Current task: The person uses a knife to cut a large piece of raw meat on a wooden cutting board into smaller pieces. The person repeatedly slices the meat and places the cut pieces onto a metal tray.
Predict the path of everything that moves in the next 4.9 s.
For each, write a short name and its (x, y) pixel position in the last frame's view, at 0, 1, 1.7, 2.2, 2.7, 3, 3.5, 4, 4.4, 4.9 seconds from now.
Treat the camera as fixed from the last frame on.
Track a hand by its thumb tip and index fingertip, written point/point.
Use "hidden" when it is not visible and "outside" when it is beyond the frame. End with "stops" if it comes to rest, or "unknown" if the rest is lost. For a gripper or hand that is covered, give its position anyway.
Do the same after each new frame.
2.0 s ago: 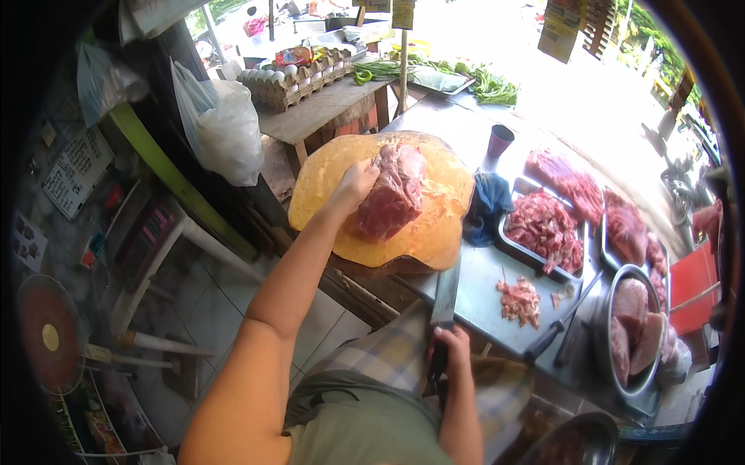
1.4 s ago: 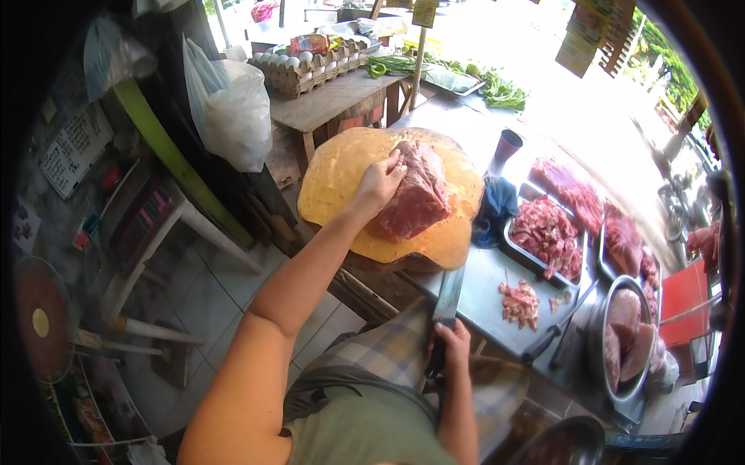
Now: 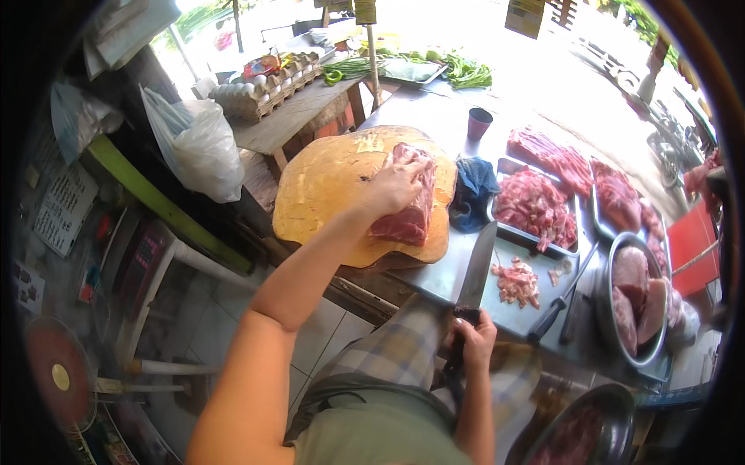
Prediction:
large chunk of raw meat: (407, 200) (400, 189) (394, 190) stops
large black-handled knife: (473, 291) (477, 287) (528, 278) (612, 346) (591, 331) (517, 277) (537, 259) (529, 278) (530, 282) (503, 275)
black-handled honing steel: (565, 295) (565, 295) (565, 295) (573, 285) (568, 282) (543, 273) (492, 276) (505, 285) (494, 284) (481, 281)
left hand: (422, 187)/(425, 159) (377, 176)/(374, 167) (444, 199)/(439, 192) (544, 336)/(555, 308) (547, 315)/(546, 309) (468, 322)/(478, 298) (412, 319)/(421, 296) (411, 325)/(419, 308) (399, 332)/(403, 312) (387, 328)/(393, 309)
right hand: (457, 318)/(462, 313) (459, 320)/(465, 310) (506, 308)/(508, 300) (588, 357)/(591, 354) (571, 357)/(580, 343) (521, 328)/(535, 304) (536, 308)/(550, 287) (521, 323)/(541, 302) (522, 327)/(542, 308) (501, 325)/(521, 303)

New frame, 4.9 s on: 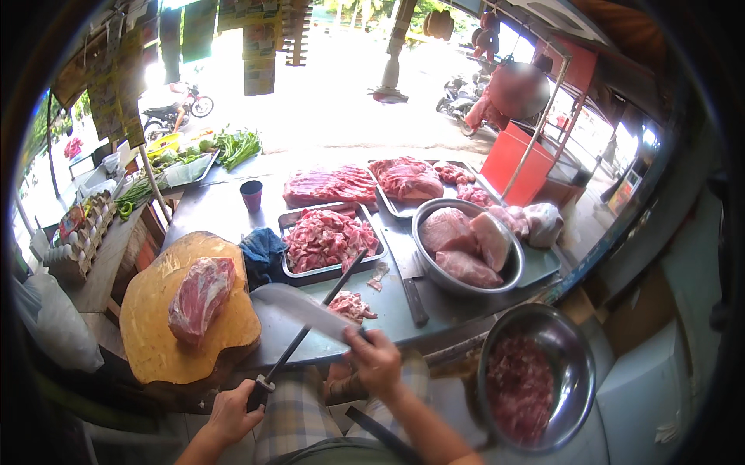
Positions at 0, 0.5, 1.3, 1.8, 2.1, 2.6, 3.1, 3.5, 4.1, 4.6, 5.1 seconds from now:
large black-handled knife: (317, 316) (361, 306) (334, 340) (303, 368) (320, 352) (322, 355) (436, 329) (455, 333) (223, 318) (176, 301) (179, 312)
black-handled honing steel: (303, 332) (305, 342) (322, 353) (330, 338) (329, 340) (343, 351) (361, 319) (402, 278) (399, 286) stops
left hand: (263, 411)/(256, 394) (265, 416)/(258, 397) (271, 417)/(267, 398) (277, 412)/(273, 391) (278, 417)/(273, 394) (279, 421)/(278, 400) (336, 382)/(329, 364) (417, 310)/(406, 309) (186, 344)/(171, 334) (197, 324)/(184, 321) (195, 327)/(183, 326)
right hand: (346, 353)/(345, 328) (374, 345)/(380, 323) (362, 364)/(351, 354) (338, 386)/(332, 367) (356, 378)/(353, 359) (355, 385)/(345, 380) (437, 361)/(438, 349) (454, 364)/(452, 357) (262, 349)/(241, 320) (217, 333)/(193, 303) (223, 345)/(199, 315)

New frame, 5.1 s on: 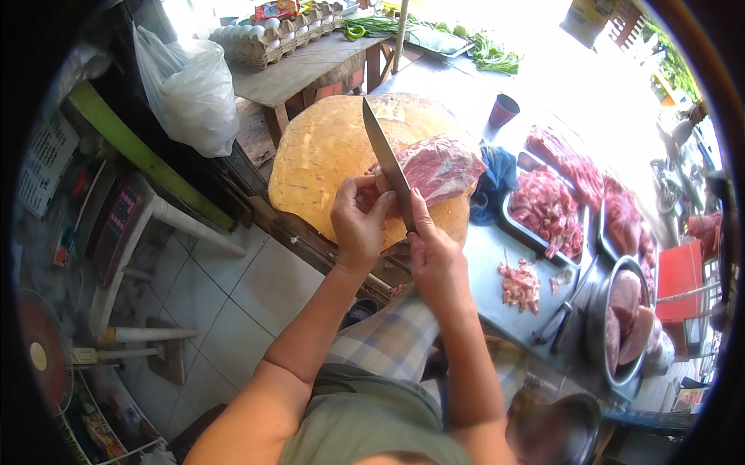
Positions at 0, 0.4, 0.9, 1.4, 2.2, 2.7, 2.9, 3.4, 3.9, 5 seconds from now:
large black-handled knife: (391, 169) (391, 181) (402, 221) (431, 228) (390, 199) (408, 208) (384, 167) (382, 181) (384, 203) (393, 210)
small slice of raw meat: hidden hidden hidden (366, 176) (354, 175) (362, 189) (361, 183) (361, 181) (359, 179) (343, 197)
left hand: (390, 193)/(377, 182) (387, 194)/(377, 182) (382, 187)/(374, 180) (375, 171)/(370, 173) (349, 167)/(347, 154) (365, 185)/(358, 180) (368, 182)/(359, 183) (365, 180)/(360, 176) (363, 184)/(358, 181) (329, 184)/(330, 176)
right hand: (414, 236)/(416, 189) (415, 251)/(416, 205) (423, 288)/(423, 246) (440, 295)/(457, 251) (422, 276)/(413, 225) (439, 288)/(435, 239) (412, 246)/(409, 197) (406, 259)/(398, 209) (397, 261)/(392, 213) (429, 280)/(417, 229)

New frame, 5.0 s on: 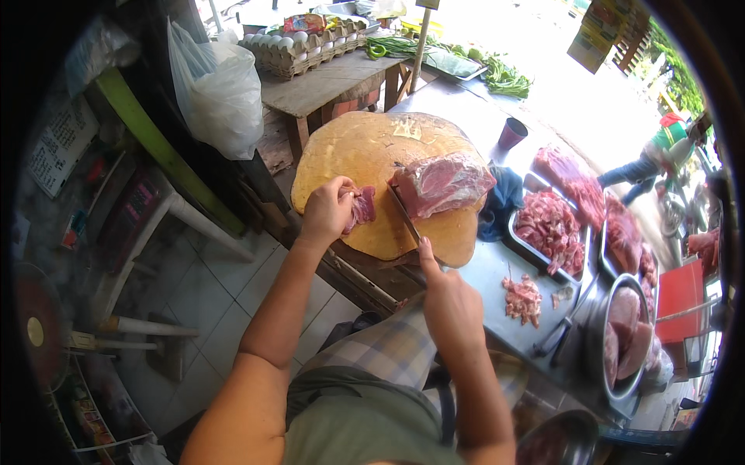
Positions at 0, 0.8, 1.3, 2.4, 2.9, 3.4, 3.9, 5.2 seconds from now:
large black-handled knife: (407, 221) (372, 216) (362, 188) (342, 191) (387, 218) (358, 228) (342, 204) (443, 211)
small slice of raw meat: (360, 207) (360, 208) (361, 198) (341, 212) (349, 211) (352, 210) (352, 207) (378, 192)
left hand: (347, 194)/(348, 186) (357, 209)/(354, 201) (356, 208)/(357, 200) (340, 217)/(344, 207) (328, 222)/(334, 217) (339, 219)/(337, 214) (336, 217)/(333, 215) (374, 206)/(360, 178)
right hand: (438, 288)/(429, 239) (395, 278)/(395, 235) (382, 250)/(382, 206) (374, 253)/(360, 210) (411, 264)/(408, 228) (395, 292)/(383, 246) (372, 271)/(367, 222) (446, 275)/(457, 235)

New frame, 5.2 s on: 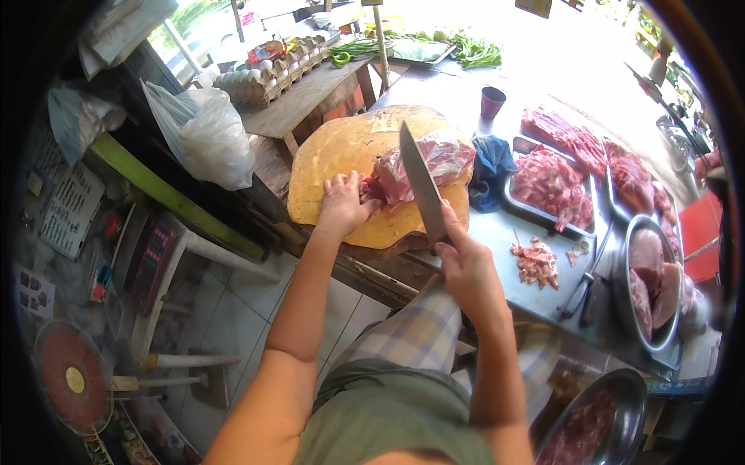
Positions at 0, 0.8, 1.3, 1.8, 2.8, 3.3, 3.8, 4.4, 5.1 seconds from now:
large black-handled knife: (424, 191) (490, 209) (574, 263) (582, 270) (394, 149) (401, 176) (422, 228) (390, 146) (401, 191)
small slice of raw meat: (370, 189) (379, 218) (497, 173) hidden hidden hidden hidden hidden hidden
left hand: (369, 203)/(351, 180) (385, 225)/(381, 221) (505, 175)/(506, 174) (560, 175)/(568, 174) (407, 177)/(371, 154) (404, 177)/(367, 155) (392, 174)/(373, 160) (389, 175)/(389, 178) (387, 171)/(387, 179)
right hand: (441, 250)/(444, 210) (497, 268)/(505, 232) (564, 298)/(580, 270) (573, 299)/(590, 274) (425, 210)/(416, 170) (428, 239)/(424, 198) (447, 295)/(446, 257) (416, 201)/(412, 159) (427, 257)/(422, 217)

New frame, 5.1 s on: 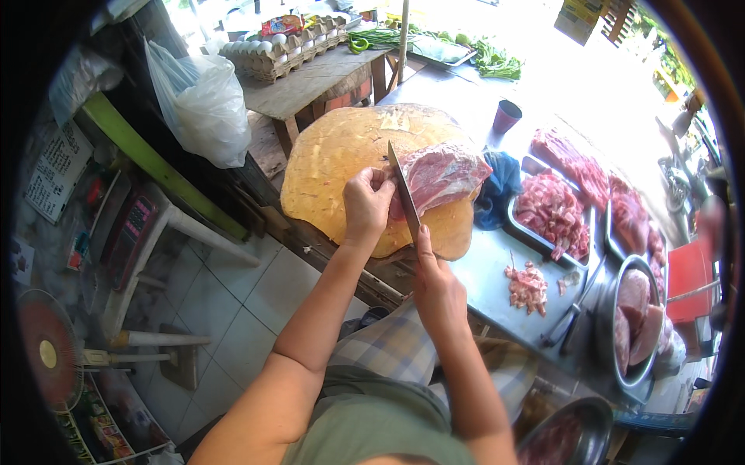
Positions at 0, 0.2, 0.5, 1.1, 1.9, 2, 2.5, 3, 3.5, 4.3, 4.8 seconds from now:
large black-handled knife: (405, 198) (409, 218) (429, 263) (397, 173) (414, 196) (399, 196) (396, 229) (377, 217) (396, 217) (348, 220) (345, 193)
small slice of raw meat: (393, 200) (394, 203) (398, 196) (389, 196) (351, 187) (349, 189) (325, 173) (357, 212) (347, 208) (342, 212) (326, 220)
left hand: (393, 173)/(392, 182) (392, 174)/(390, 180) (393, 178)/(387, 179) (386, 176)/(386, 177) (343, 180)/(348, 174) (341, 183)/(346, 177) (329, 184)/(331, 179) (346, 220)/(350, 206) (336, 209)/(332, 202) (330, 217)/(331, 214) (321, 216)/(323, 207)
right hand: (422, 270)/(424, 228) (430, 297)/(429, 251) (443, 327)/(451, 288) (424, 255)/(418, 204) (428, 259)/(435, 209) (420, 264)/(424, 216) (418, 294)/(420, 247) (403, 279)/(404, 235) (415, 280)/(418, 235) (395, 290)/(381, 243) (377, 247)/(368, 205)

